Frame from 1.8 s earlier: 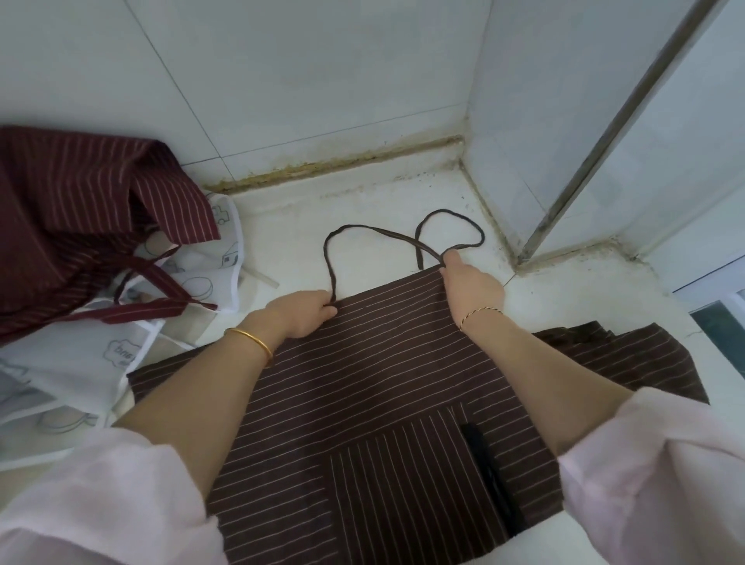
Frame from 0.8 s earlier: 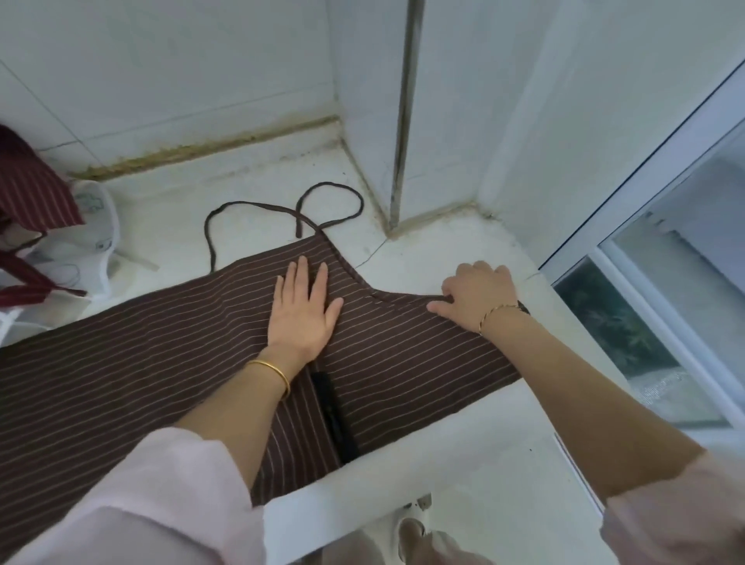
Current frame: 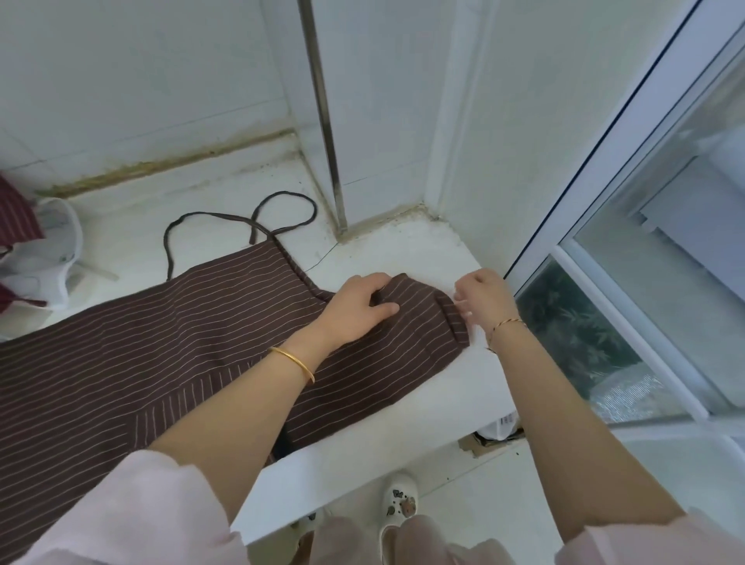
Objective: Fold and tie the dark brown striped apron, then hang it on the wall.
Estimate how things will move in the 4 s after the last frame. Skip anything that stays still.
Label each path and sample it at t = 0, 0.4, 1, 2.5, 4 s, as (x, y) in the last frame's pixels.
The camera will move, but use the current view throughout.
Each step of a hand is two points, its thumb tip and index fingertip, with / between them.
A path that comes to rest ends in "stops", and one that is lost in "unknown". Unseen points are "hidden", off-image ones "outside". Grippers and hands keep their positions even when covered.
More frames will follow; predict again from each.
dark brown striped apron: (204, 355) (207, 359) (208, 354) (229, 338) (224, 337)
left hand: (397, 303)/(396, 300) (395, 326)/(393, 286) (378, 325)/(396, 323) (398, 294)/(401, 286) (318, 289)/(316, 287)
right hand: (459, 285)/(457, 294) (476, 287)/(470, 294) (446, 311)/(442, 292) (440, 287)/(462, 309) (395, 306)/(399, 281)

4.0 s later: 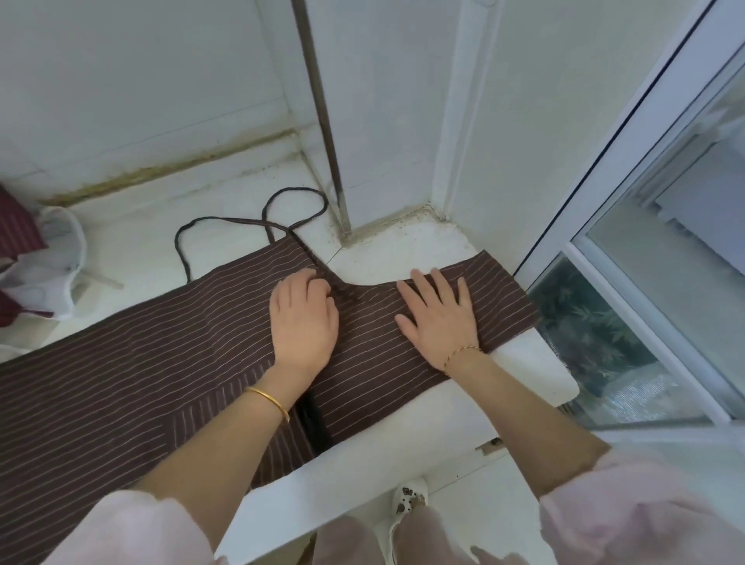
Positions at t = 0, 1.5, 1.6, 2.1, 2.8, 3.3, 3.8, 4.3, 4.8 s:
dark brown striped apron: (227, 350) (211, 333) (196, 326) (226, 346) (224, 348) (233, 348) (286, 339) (262, 329) (277, 347)
left hand: (321, 298)/(319, 295) (63, 289)/(67, 276) (59, 309)/(58, 291) (52, 397)/(85, 380) outside (51, 393)/(72, 381) (278, 346)/(289, 295) (250, 301)/(254, 281) (284, 336)/(297, 278)
right hand: (400, 314)/(404, 286) (247, 225)/(230, 222) (254, 245)/(229, 237) (278, 336)/(269, 313) (295, 347)/(293, 325) (291, 352)/(289, 327) (327, 356)/(333, 311) (367, 340)/(364, 332) (348, 343)/(352, 318)

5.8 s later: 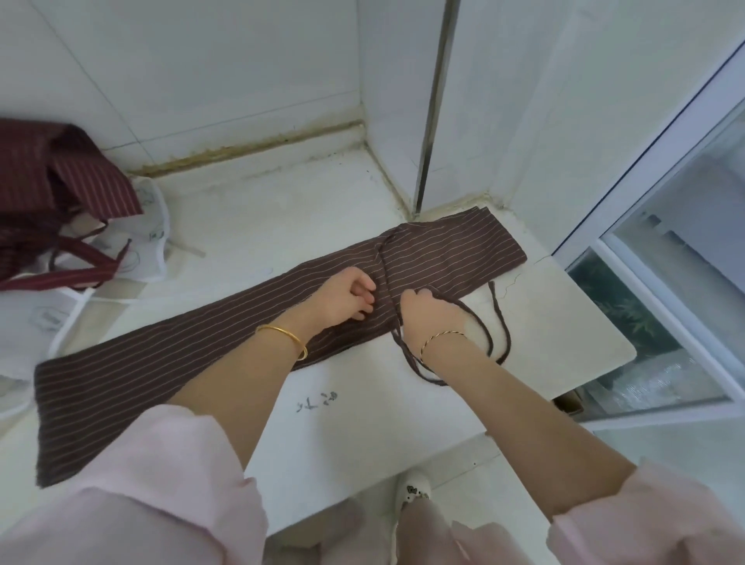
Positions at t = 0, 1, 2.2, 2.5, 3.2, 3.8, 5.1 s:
dark brown striped apron: (309, 291) (309, 305) (354, 308) (357, 310) (311, 362) (327, 346) (327, 332)
left hand: (362, 304)/(374, 290) (92, 389)/(29, 406) (282, 290)/(268, 285) (304, 290)/(295, 284) (280, 276)/(280, 282) (281, 251)/(283, 253) (290, 257)/(295, 248)
right hand: (416, 323)/(411, 301) (256, 380)/(240, 307) (407, 273)/(413, 281) (422, 280)/(432, 276) (326, 264)/(342, 253) (345, 233)/(356, 231) (336, 243)/(340, 218)

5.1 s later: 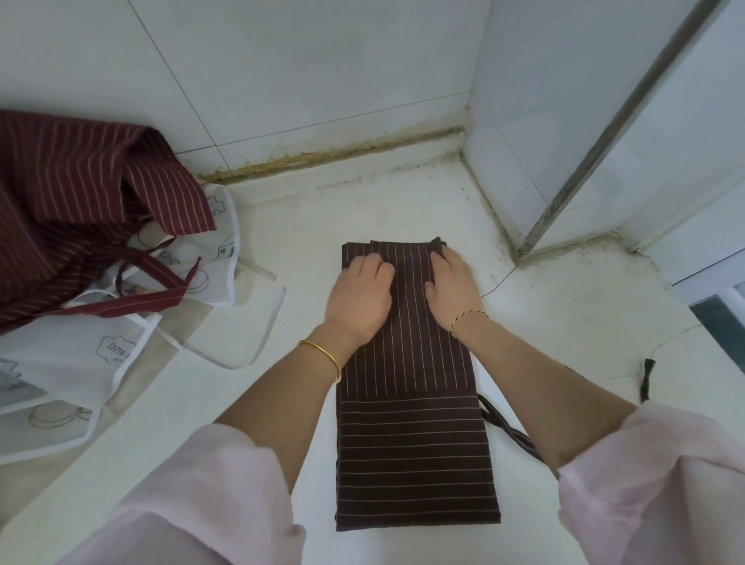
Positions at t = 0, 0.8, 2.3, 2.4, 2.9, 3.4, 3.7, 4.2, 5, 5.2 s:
dark brown striped apron: (411, 384) (408, 380) (411, 386) (414, 410) (409, 380) (411, 371) (412, 373) (413, 410) (415, 331) (420, 352)
left hand: (375, 291)/(380, 280) (423, 303)/(428, 269) (387, 482)/(392, 473) (387, 502)/(396, 482) (379, 339)/(382, 346) (374, 349)/(344, 337) (377, 331)/(356, 270) (385, 380)/(389, 340) (372, 371)/(395, 353) (395, 389)/(404, 367)
right hand: (429, 279)/(434, 247) (428, 362)/(436, 323) (487, 382)/(442, 366) (475, 393)/(453, 398) (449, 377)/(453, 381) (446, 366)/(463, 350) (448, 332)/(474, 295) (428, 383)/(433, 338) (479, 365)/(459, 348) (467, 388)/(460, 366)

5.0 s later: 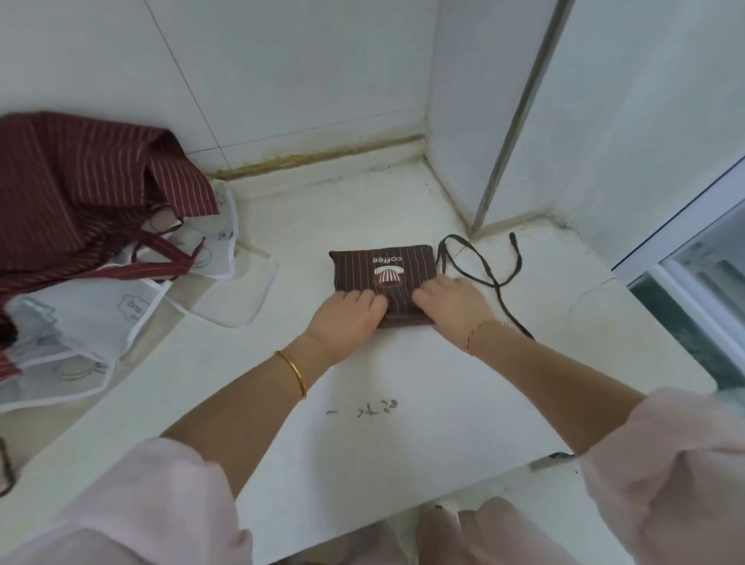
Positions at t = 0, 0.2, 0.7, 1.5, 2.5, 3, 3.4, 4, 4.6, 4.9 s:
dark brown striped apron: (387, 285) (391, 301) (395, 332) (390, 357) (418, 353) (442, 308) (438, 291) (401, 272) (413, 317) (426, 334)
left hand: (352, 319)/(370, 302) (371, 330)/(378, 315) (353, 318)/(348, 316) (407, 338)/(385, 327) (382, 264)/(412, 253) (412, 283)/(417, 290) (430, 265)/(426, 289) (396, 253)/(390, 264) (418, 293)/(408, 297) (428, 313)/(423, 314)
right hand: (440, 313)/(423, 299) (430, 328)/(424, 313) (427, 302)/(433, 307) (415, 324)/(436, 307) (410, 322)/(410, 310) (451, 287)/(435, 277) (444, 267)/(446, 252) (451, 277)/(450, 286) (421, 261)/(432, 261) (434, 283)/(447, 298)

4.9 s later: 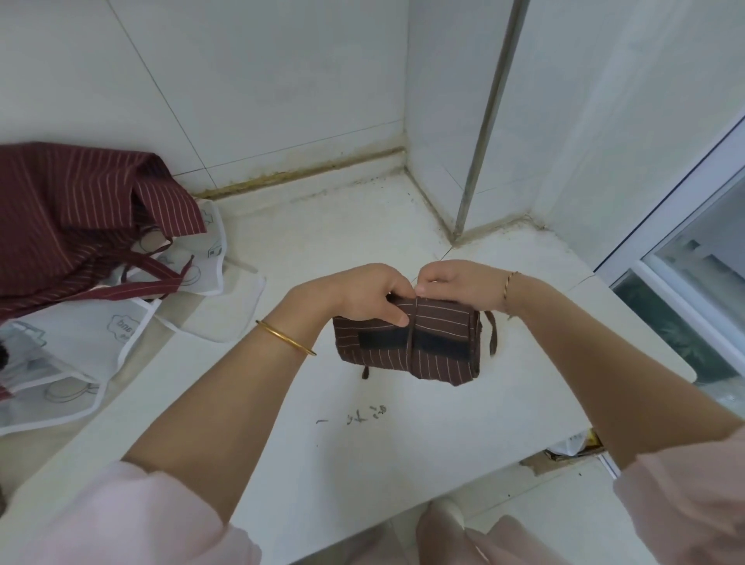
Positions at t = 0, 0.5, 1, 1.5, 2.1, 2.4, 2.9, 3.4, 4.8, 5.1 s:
dark brown striped apron: (407, 338) (432, 303) (410, 317) (401, 353) (401, 360) (402, 359) (409, 359) (413, 358) (403, 370) (400, 365)
left hand: (409, 317)/(404, 319) (425, 354)/(419, 307) (398, 307)/(396, 308) (384, 350)/(379, 351) (381, 344)/(373, 305) (376, 341)/(372, 300) (401, 348)/(392, 347) (413, 354)/(418, 322) (410, 357)/(424, 351) (409, 325)/(416, 338)
right hand: (413, 288)/(426, 301) (447, 276)/(455, 283) (402, 297)/(424, 312) (415, 306)/(413, 309) (406, 304)/(407, 305) (411, 308)/(404, 306) (409, 316)/(414, 318) (431, 316)/(422, 314) (416, 340)/(414, 335) (450, 294)/(447, 294)

